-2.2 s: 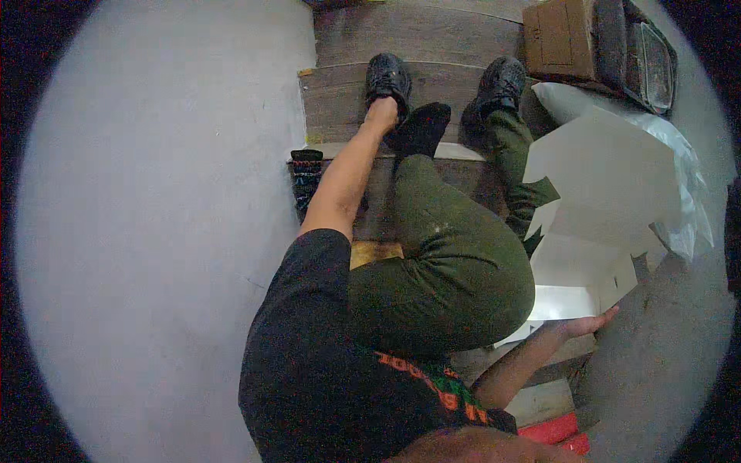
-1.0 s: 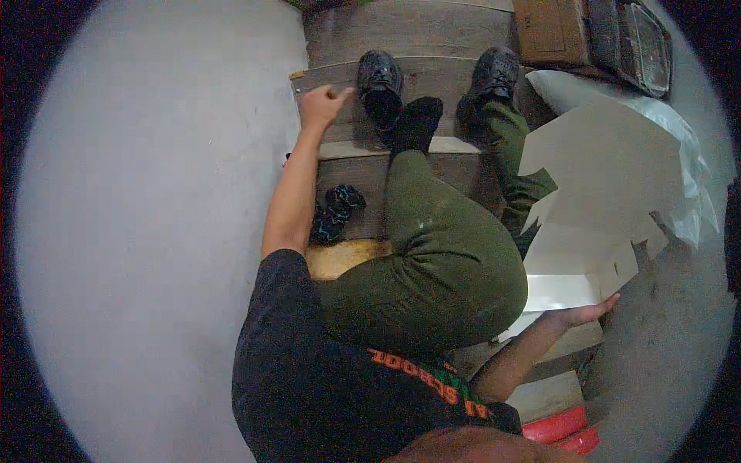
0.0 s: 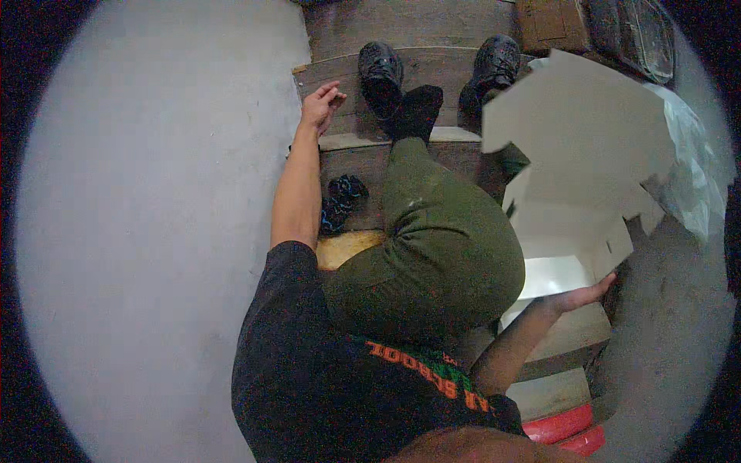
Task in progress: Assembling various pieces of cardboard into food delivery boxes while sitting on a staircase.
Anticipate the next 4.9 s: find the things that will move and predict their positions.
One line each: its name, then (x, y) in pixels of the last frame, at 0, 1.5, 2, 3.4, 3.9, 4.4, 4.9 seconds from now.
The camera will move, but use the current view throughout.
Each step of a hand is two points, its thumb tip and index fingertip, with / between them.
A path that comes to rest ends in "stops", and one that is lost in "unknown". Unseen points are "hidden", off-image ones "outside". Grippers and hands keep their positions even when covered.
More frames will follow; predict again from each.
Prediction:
red and green cardboard food box: (575, 185) (585, 184) (589, 188) (594, 196) (582, 177) (569, 170) (553, 150)
black sneaker: (380, 76) (380, 76) (380, 76) (380, 76) (394, 28) (427, 61) (457, 63)
left hand: (335, 87)/(338, 84) (348, 93)/(348, 103) (357, 107)/(347, 100) (390, 92)/(376, 72) (399, 47)/(395, 43) (408, 85)/(416, 83) (441, 86)/(448, 84)
right hand: (601, 280)/(604, 260) (600, 273)/(601, 251) (604, 271)/(602, 253) (606, 277)/(608, 249) (597, 262)/(596, 237) (594, 253)/(591, 230) (593, 247)/(587, 213)

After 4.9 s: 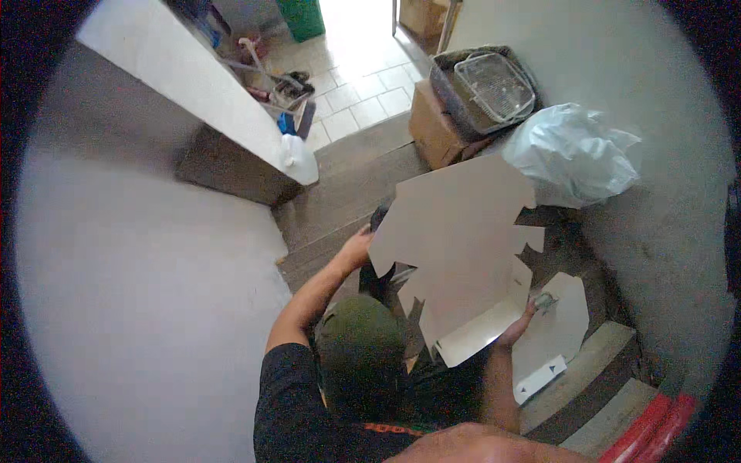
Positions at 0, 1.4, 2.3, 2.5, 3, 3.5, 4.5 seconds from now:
red and green cardboard food box: (461, 255) (466, 283) outside outside outside outside outside
left hand: (378, 246)/(383, 241) (407, 332)/(432, 322) (467, 331)/(472, 318) (478, 349)/(478, 334) (469, 342)/(479, 347) (475, 325)/(484, 313) (503, 380)/(523, 339)
right hand: (534, 299)/(516, 278) (533, 276)/(520, 263) (471, 388)/(498, 374) (474, 389)/(524, 390) (485, 374)/(506, 361) (526, 393)/(540, 384) (493, 382)/(546, 352)

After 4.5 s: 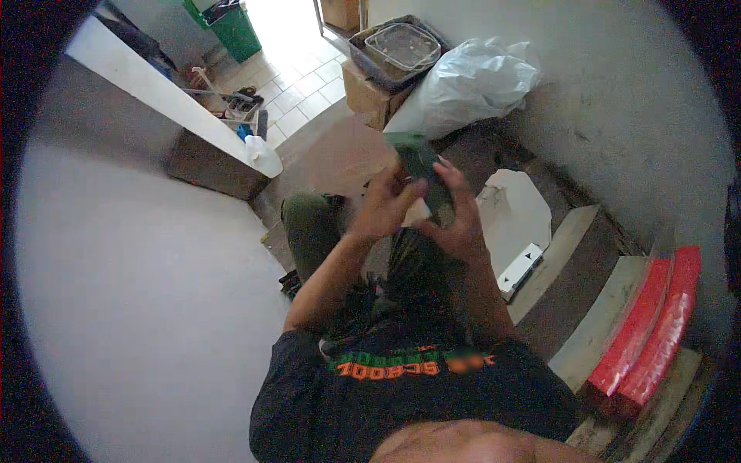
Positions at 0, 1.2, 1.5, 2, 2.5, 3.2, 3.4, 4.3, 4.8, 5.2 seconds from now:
red and green cardboard food box: (370, 168) (446, 180) (598, 268) (576, 315) (577, 309) stops
red and green cardboard food box: (515, 226) (515, 226) (515, 226) (515, 226) (512, 234) (506, 223) (510, 229) (586, 225) (567, 189) (554, 155)
left hand: (423, 193)/(428, 164) (437, 205)/(447, 181) (484, 266)/(496, 252) (485, 261)/(483, 260) (498, 245)/(496, 242) (478, 253)/(482, 246) (497, 257)/(497, 253) (507, 188)/(515, 199) (505, 194)/(507, 203) (502, 228)/(505, 223)
right hand: (422, 206)/(448, 163) (491, 201)/(504, 183) (559, 292)/(583, 294) (548, 343)/(559, 341) (516, 287)/(524, 282) (473, 260)/(483, 254) (464, 273)/(480, 266) (520, 250)/(518, 229) (498, 238)/(513, 225) (513, 212)/(529, 204)

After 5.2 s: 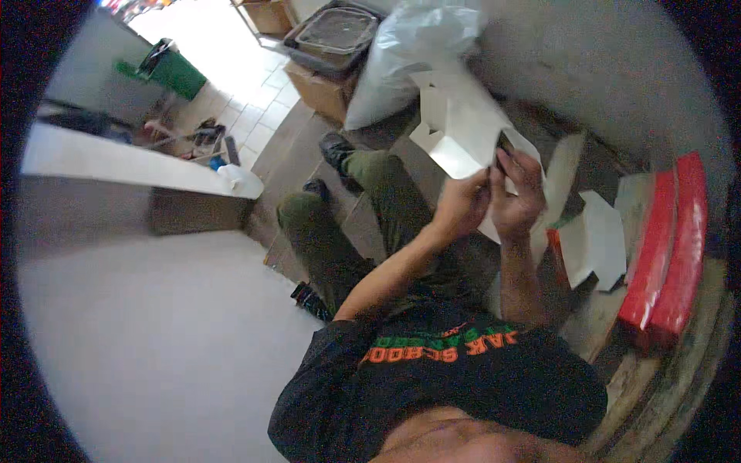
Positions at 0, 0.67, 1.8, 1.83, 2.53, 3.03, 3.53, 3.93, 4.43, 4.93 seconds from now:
red and green cardboard food box: (469, 130) (357, 214) (375, 233) (365, 240) (352, 175) (383, 178) (592, 183) (625, 285) (607, 248) (601, 240)
left hand: (487, 185)/(489, 178) (453, 195)/(460, 175) (446, 160)/(453, 156) (443, 157)/(452, 155) (449, 178)/(451, 158) (460, 182)/(459, 167) (510, 185)/(518, 184) (550, 223)/(571, 215) (547, 249)/(555, 237) (544, 251)/(550, 237)
right hand: (492, 168)/(506, 154) (492, 195)/(496, 174) (483, 189)/(475, 167) (477, 200)/(464, 177) (478, 172)/(487, 171) (457, 185)/(460, 174) (557, 238)/(567, 224) (576, 272)/(578, 276) (577, 276)/(578, 287) (561, 250)/(563, 252)

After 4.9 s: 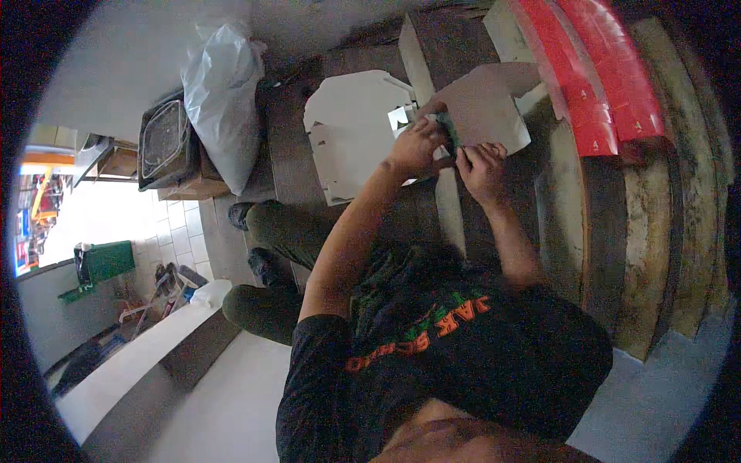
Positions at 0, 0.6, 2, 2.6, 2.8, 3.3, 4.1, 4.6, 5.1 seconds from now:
red and green cardboard food box: (480, 113) (463, 131) stops
red and green cardboard food box: (357, 130) (366, 138) (210, 182) (203, 157) (229, 202) (244, 181) (283, 200) (245, 196) (216, 215)
left hand: (448, 161)/(444, 143) (386, 184)/(381, 167) (257, 174)/(261, 157) (286, 177)/(276, 162) (280, 169)/(269, 157) (308, 181)/(300, 165) (255, 185)/(258, 172) (259, 181)/(268, 165) (275, 183)/(259, 164)
right hand: (461, 149)/(466, 149) (465, 145)/(471, 132) (254, 189)/(250, 153) (257, 162)/(249, 151) (259, 187)/(256, 174) (287, 168)/(290, 144) (291, 159)/(278, 128) (290, 175)/(276, 153) (298, 159)/(307, 156)

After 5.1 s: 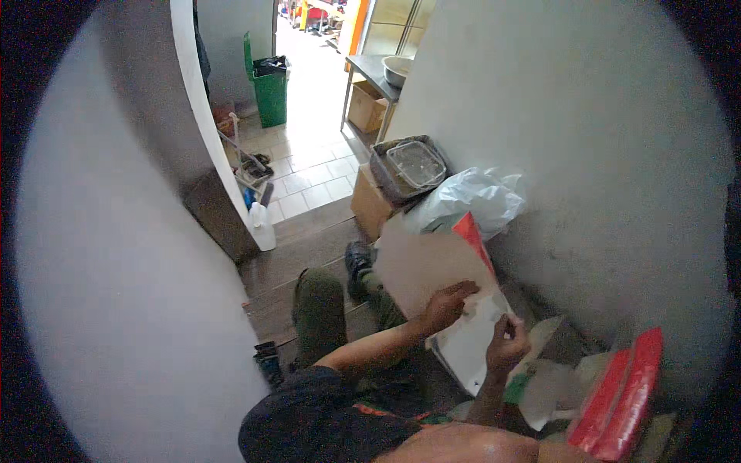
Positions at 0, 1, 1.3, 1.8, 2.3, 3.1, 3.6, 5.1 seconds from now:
red and green cardboard food box: (438, 266) (588, 374) (562, 388) (554, 383) stops
red and green cardboard food box: (469, 347) (469, 347) (469, 347) (469, 347) (469, 347) (482, 335) (521, 307) (482, 289)
left hand: (461, 302)/(475, 287) (547, 377)/(569, 353) (519, 397)/(532, 374) (509, 399)/(514, 387) (509, 390)/(515, 383) (446, 362)/(449, 353) (479, 318)/(482, 314) (480, 342)/(486, 332)
right hand: (504, 317)/(506, 321) (566, 413)/(574, 403) (543, 422)/(545, 419) (533, 416)/(536, 420) (516, 396)/(521, 396) (508, 385)/(516, 379) (484, 371)/(495, 364) (498, 330)/(506, 323)

